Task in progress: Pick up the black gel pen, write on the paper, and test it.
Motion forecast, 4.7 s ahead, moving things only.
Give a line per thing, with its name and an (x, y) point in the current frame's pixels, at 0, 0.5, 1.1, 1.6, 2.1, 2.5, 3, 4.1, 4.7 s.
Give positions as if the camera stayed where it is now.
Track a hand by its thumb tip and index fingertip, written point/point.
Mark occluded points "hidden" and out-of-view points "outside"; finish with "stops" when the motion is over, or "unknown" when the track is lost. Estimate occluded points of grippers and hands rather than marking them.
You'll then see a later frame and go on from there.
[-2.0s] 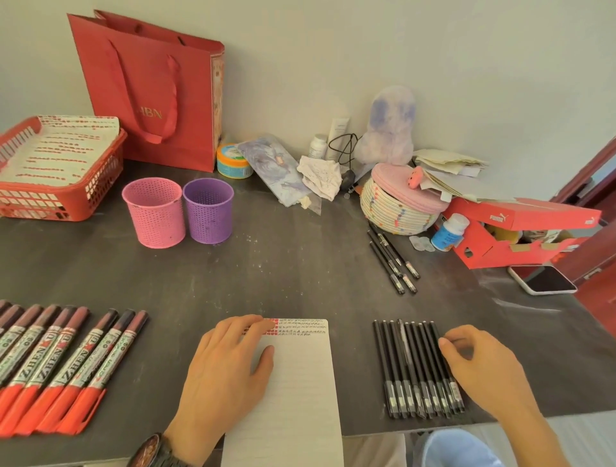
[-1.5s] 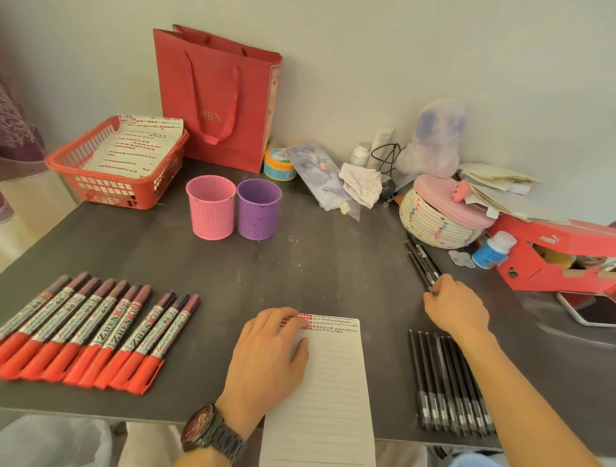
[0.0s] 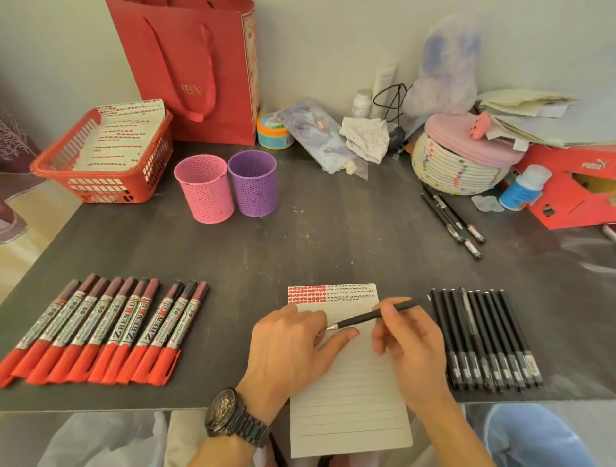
black gel pen with clear cap: (373, 315) (404, 285) (408, 278) (402, 279) (401, 278) (403, 278) (403, 278) (408, 311) (393, 310)
left hand: (350, 323)/(308, 340) (337, 325)/(314, 318) (334, 324)/(309, 319) (335, 323)/(310, 319) (334, 322)/(309, 319) (335, 323)/(311, 320) (334, 323)/(310, 318) (325, 309)/(326, 298) (331, 314)/(333, 302)
right hand: (383, 302)/(377, 309) (394, 268)/(392, 277) (377, 261)/(382, 287) (375, 271)/(381, 293) (374, 272)/(381, 293) (375, 273)/(379, 293) (377, 274)/(384, 293) (388, 304)/(386, 307) (377, 307)/(373, 309)

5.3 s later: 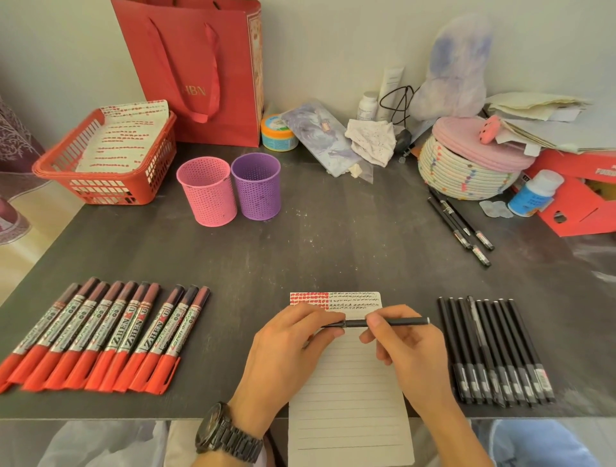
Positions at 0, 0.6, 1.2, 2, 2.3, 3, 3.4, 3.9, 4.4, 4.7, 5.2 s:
black gel pen with clear cap: (375, 323) (376, 327) (591, 344) (550, 353) (543, 351) stops
black gel pen with clear cap: (449, 223) (449, 223) (449, 223) (449, 223) (449, 223) (445, 218) (449, 219) (447, 219) (395, 272) (379, 297) (371, 319)
left hand: (338, 329)/(339, 315) (334, 338)/(342, 321) (323, 329)/(320, 299) (325, 326)/(317, 300) (322, 325)/(316, 302) (320, 323)/(316, 300) (321, 320)/(317, 295) (321, 319)/(319, 294) (320, 323)/(321, 299) (343, 334)/(339, 304) (334, 325)/(334, 320)
right hand: (370, 316)/(368, 320) (357, 319)/(354, 318) (559, 318)/(548, 323) (530, 337)/(536, 333) (516, 298)/(527, 304) (454, 239)/(460, 231) (452, 237)/(468, 234) (453, 229)/(466, 236) (377, 286)/(374, 284) (354, 310)/(357, 301) (353, 316)/(349, 320)

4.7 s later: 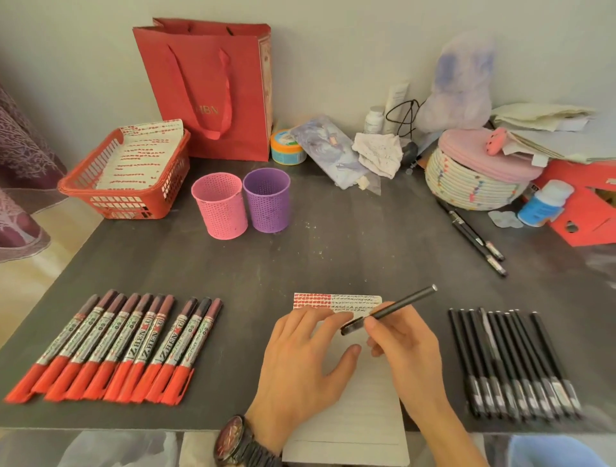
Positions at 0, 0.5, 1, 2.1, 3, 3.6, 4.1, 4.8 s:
black gel pen with clear cap: (389, 309) (382, 331) (373, 339) (411, 289) (411, 289) (433, 290) (409, 319) (407, 321)
left hand: (354, 346)/(350, 316) (344, 337)/(345, 332) (360, 339)/(315, 366) (331, 335)/(322, 333) (331, 335)/(319, 338) (328, 325)/(320, 336) (329, 329)/(330, 306) (336, 331)/(335, 314)
right hand: (364, 322)/(367, 313) (364, 328)/(360, 332) (366, 325)/(361, 342) (384, 282)/(387, 298) (384, 284)/(387, 299) (405, 268)/(404, 289) (399, 303)/(391, 316) (402, 301)/(391, 318)

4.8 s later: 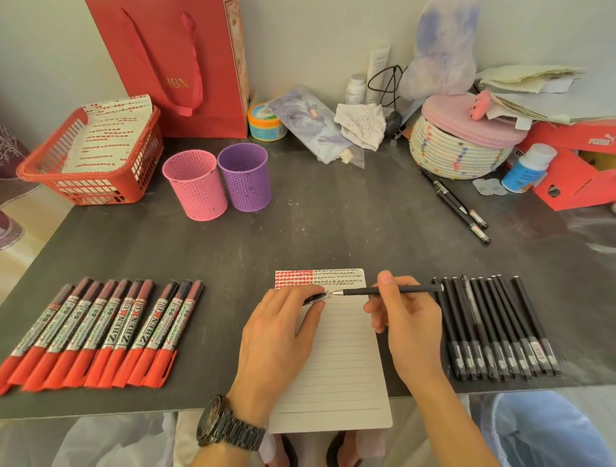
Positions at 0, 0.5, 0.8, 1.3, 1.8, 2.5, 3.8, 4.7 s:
black gel pen with clear cap: (387, 290) (371, 295) (365, 296) (364, 298) (479, 289) (561, 330) (542, 324) (542, 324)
black gel pen with clear cap: (463, 218) (463, 218) (463, 218) (463, 218) (463, 218) (463, 218) (410, 225) (395, 263)
left hand: (319, 305)/(318, 288) (323, 307)/(322, 292) (325, 312)/(326, 294) (320, 318)/(324, 303) (318, 311)/(312, 289) (318, 312)/(311, 294) (323, 311)/(319, 287) (332, 314)/(311, 311)
right hand: (383, 271)/(373, 289) (374, 272)/(365, 295) (360, 279)/(355, 296) (343, 291)/(341, 297) (430, 281)/(423, 284) (539, 327)/(537, 308) (413, 246)/(401, 239) (368, 248)/(370, 256)

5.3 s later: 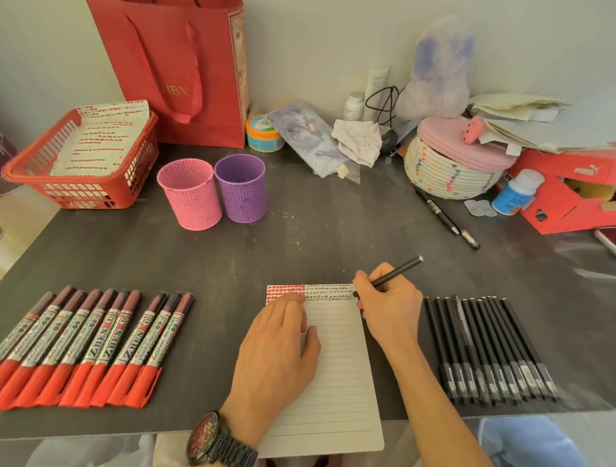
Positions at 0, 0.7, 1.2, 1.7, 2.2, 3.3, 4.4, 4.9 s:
black gel pen with clear cap: (388, 276) (390, 276) (404, 283) (379, 313) (347, 320) (496, 316) hidden hidden
left hand: (312, 330)/(303, 330) (309, 320)/(307, 330) (310, 317)/(311, 307) (320, 332)/(316, 319) (318, 336)/(320, 321) (317, 333)/(321, 330) (313, 332)/(320, 327) (312, 332)/(317, 321)
right hand: (360, 271)/(363, 291) (363, 272)/(365, 291) (383, 262)/(371, 282) (372, 303)/(364, 315) (332, 315)/(328, 312) (502, 286)/(476, 274) (472, 244)/(483, 232) (433, 226)/(446, 218)

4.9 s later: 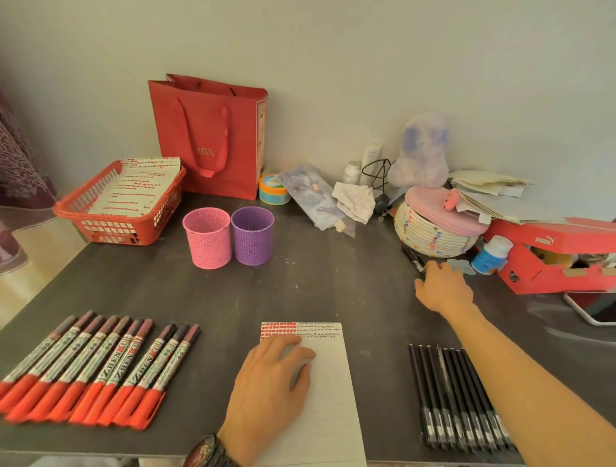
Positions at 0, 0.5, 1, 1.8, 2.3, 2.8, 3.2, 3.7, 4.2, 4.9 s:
black retractable pen: (416, 262) (415, 287) (375, 281) (383, 321) (384, 334) (408, 339) outside outside outside hidden
black gel pen with clear cap: (439, 280) (439, 280) (439, 280) (439, 280) (439, 280) (439, 280) (439, 280) (458, 295) (469, 294) (439, 285)
left hand: (304, 369)/(309, 359) (305, 369)/(309, 359) (304, 369)/(310, 360) (313, 346)/(314, 333) (333, 358)/(327, 337) (335, 356)/(328, 336) (386, 328)/(383, 306) (484, 306)/(467, 302) (488, 318)/(484, 315) (429, 301)/(440, 300)
right hand: (417, 279)/(429, 273) (412, 297)/(425, 305) (371, 281)/(379, 279) (400, 284)/(378, 315) (361, 322)/(365, 348) (403, 306)/(387, 320) outside/(605, 423) outside outside outside

